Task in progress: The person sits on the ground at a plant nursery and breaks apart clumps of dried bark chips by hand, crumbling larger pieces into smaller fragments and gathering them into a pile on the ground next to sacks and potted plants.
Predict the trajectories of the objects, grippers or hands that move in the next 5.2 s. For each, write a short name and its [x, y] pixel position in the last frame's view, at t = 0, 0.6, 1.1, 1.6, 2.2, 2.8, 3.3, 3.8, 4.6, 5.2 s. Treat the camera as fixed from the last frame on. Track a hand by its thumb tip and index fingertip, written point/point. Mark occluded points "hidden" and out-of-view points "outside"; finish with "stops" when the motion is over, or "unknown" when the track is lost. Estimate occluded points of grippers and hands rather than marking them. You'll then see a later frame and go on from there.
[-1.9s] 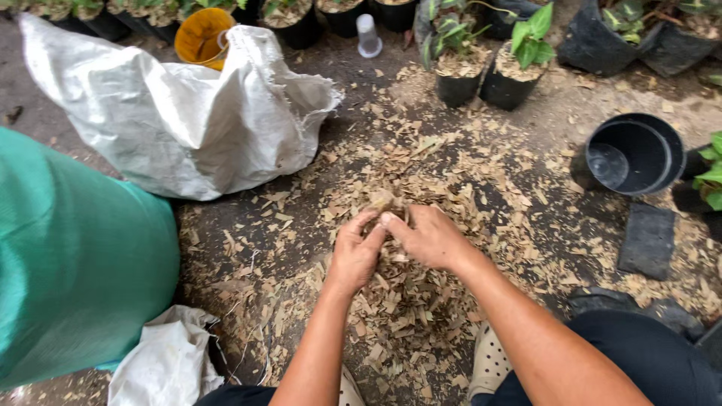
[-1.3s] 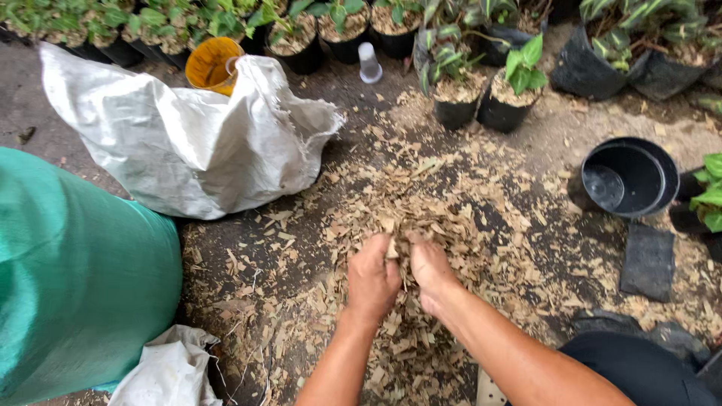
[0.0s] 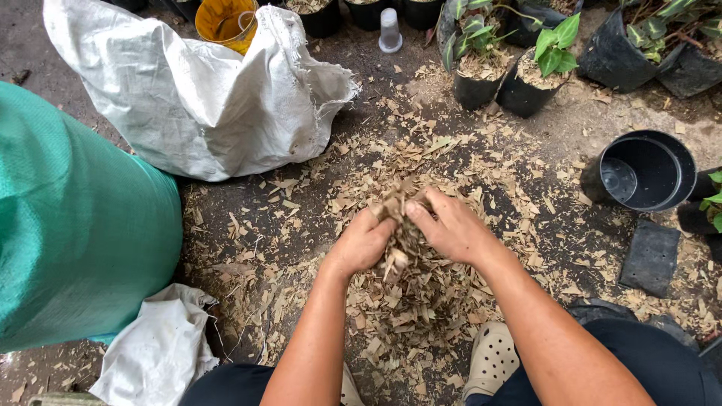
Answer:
dried bark chips: [399, 221] [414, 217] [411, 218] [411, 202] [392, 215] [398, 233] [413, 240] [403, 219] [392, 216] [387, 208]
left hand: [393, 220]/[406, 218] [405, 219]/[413, 227] [401, 219]/[408, 230] [403, 210]/[410, 221] [370, 208]/[392, 223] [378, 224]/[380, 226] [356, 235]/[336, 246] [394, 231]/[379, 217] [382, 227]/[387, 243] [380, 217]/[381, 216]
right hand: [414, 206]/[419, 217] [441, 192]/[421, 208] [421, 195]/[415, 221] [420, 206]/[418, 239] [398, 225]/[402, 239] [412, 230]/[427, 246] [476, 211]/[509, 225] [412, 224]/[417, 221] [407, 230]/[401, 229] [389, 229]/[418, 203]

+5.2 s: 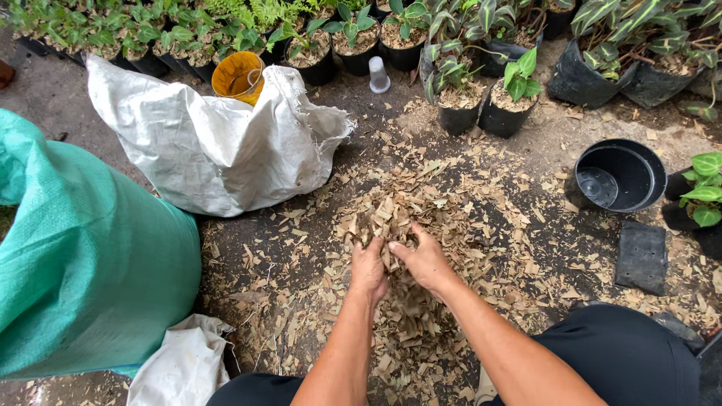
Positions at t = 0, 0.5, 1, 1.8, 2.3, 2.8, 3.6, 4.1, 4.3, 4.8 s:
dried bark chips: [386, 226] [394, 235] [393, 235] [395, 249] [401, 236] [387, 231] [397, 243] [395, 235] [397, 236] [398, 248]
left hand: [381, 234]/[382, 234] [393, 238]/[394, 251] [395, 229]/[398, 243] [398, 247]/[398, 243] [397, 235]/[406, 230] [388, 229]/[396, 241] [389, 248]/[393, 256] [399, 246]/[402, 242] [390, 235]/[388, 231] [389, 256]/[401, 257]
right hand: [389, 244]/[414, 220] [396, 244]/[412, 210] [407, 229]/[411, 245] [404, 231]/[410, 233] [433, 209]/[418, 220] [402, 234]/[399, 240] [410, 255]/[422, 263] [431, 212]/[395, 222] [415, 224]/[414, 230] [410, 246]/[418, 265]

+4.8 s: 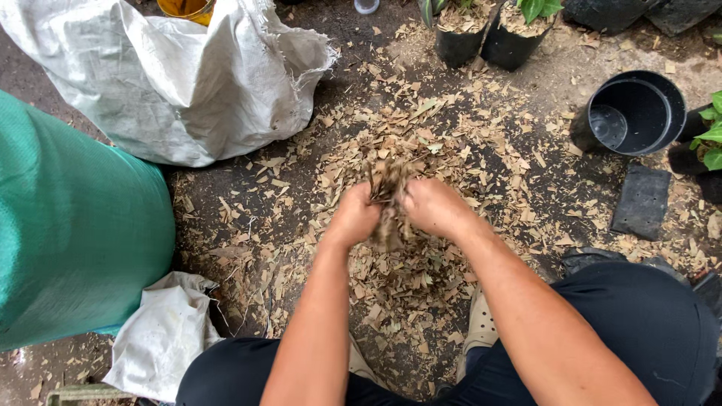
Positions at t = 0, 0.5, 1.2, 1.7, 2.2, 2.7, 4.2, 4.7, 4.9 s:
dried bark chips: [388, 196] [390, 197] [404, 196] [392, 194] [390, 180] [406, 196] [371, 199] [384, 200] [388, 202]
left hand: [379, 205]/[391, 206] [392, 209]/[393, 219] [372, 207]/[346, 200] [357, 206]/[336, 208] [354, 189]/[353, 192] [380, 202]/[346, 196] [366, 196]/[374, 207] [376, 182]/[385, 189] [378, 183]/[389, 199]
right hand: [402, 194]/[410, 213] [400, 192]/[393, 181] [436, 173]/[446, 178] [379, 142]/[409, 123] [378, 215]/[372, 199] [435, 164]/[461, 160] [374, 192]/[364, 202] [393, 197]/[395, 182] [389, 200]/[399, 177]

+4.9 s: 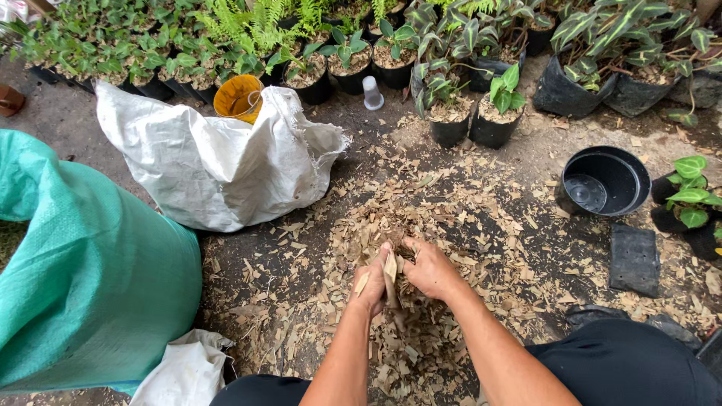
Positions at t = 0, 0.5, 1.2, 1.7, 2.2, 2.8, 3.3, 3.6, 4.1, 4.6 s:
dried bark chips: [395, 264] [392, 254] [398, 257] [405, 257] [406, 245] [397, 245] [398, 241] [397, 253] [404, 257] [397, 253]
left hand: [386, 246]/[397, 261] [393, 260]/[394, 256] [405, 266]/[395, 253] [404, 243]/[391, 243] [381, 222]/[382, 227] [387, 229]/[385, 248] [386, 223]/[377, 242] [400, 249]/[399, 247] [409, 266]/[404, 259] [384, 239]/[395, 258]
right hand: [395, 261]/[404, 241] [408, 253]/[420, 240] [414, 260]/[401, 269] [412, 238]/[414, 242] [432, 237]/[421, 234] [401, 250]/[406, 267] [401, 242]/[415, 259] [395, 259]/[413, 243] [397, 251]/[410, 230] [400, 249]/[411, 251]

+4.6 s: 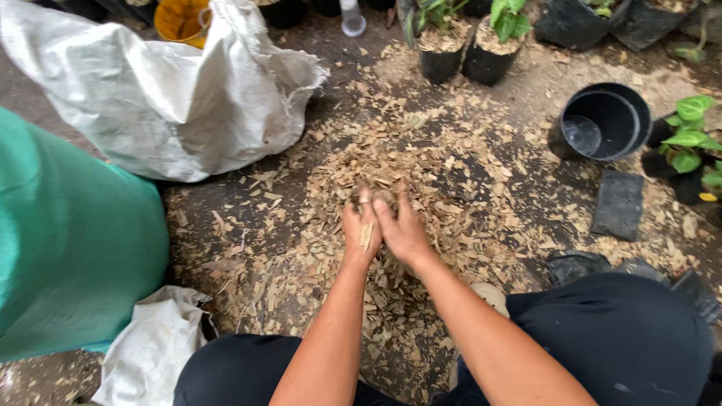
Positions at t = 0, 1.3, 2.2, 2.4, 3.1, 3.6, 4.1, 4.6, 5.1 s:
dried bark chips: [381, 203] [398, 216] [382, 223] [379, 220] [402, 223] [395, 213] [380, 214] [380, 222] [376, 224]
left hand: [368, 188]/[378, 208] [406, 259]/[380, 267] [409, 267]/[374, 263] [399, 271]/[369, 252] [362, 217]/[339, 223] [394, 227]/[392, 226] [364, 205]/[379, 205] [367, 212]/[366, 208] [369, 205]/[371, 209]
right hand: [385, 199]/[396, 200] [446, 166]/[481, 164] [377, 217]/[360, 208] [404, 235]/[392, 203] [450, 211]/[476, 220] [402, 219]/[414, 213] [365, 225]/[382, 202] [407, 204]/[396, 198] [374, 226]/[377, 218]

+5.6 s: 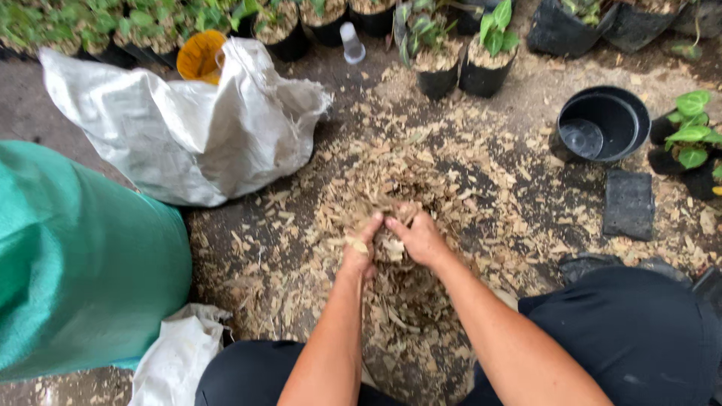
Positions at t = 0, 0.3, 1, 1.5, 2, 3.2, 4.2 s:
dried bark chips: [386, 226] [391, 225] [389, 217] [393, 228] [393, 211] [394, 220] [403, 221]
left hand: [381, 215]/[382, 214] [382, 209]/[387, 221] [385, 216]/[388, 213] [373, 208]/[380, 216] [409, 213]/[404, 219] [399, 242]/[398, 227] [391, 214]/[394, 223]
right hand: [389, 221]/[387, 210] [389, 213]/[388, 214] [401, 213]/[403, 231] [418, 218]/[403, 224] [427, 193]/[393, 199] [391, 221]/[395, 211] [399, 212]/[402, 223]

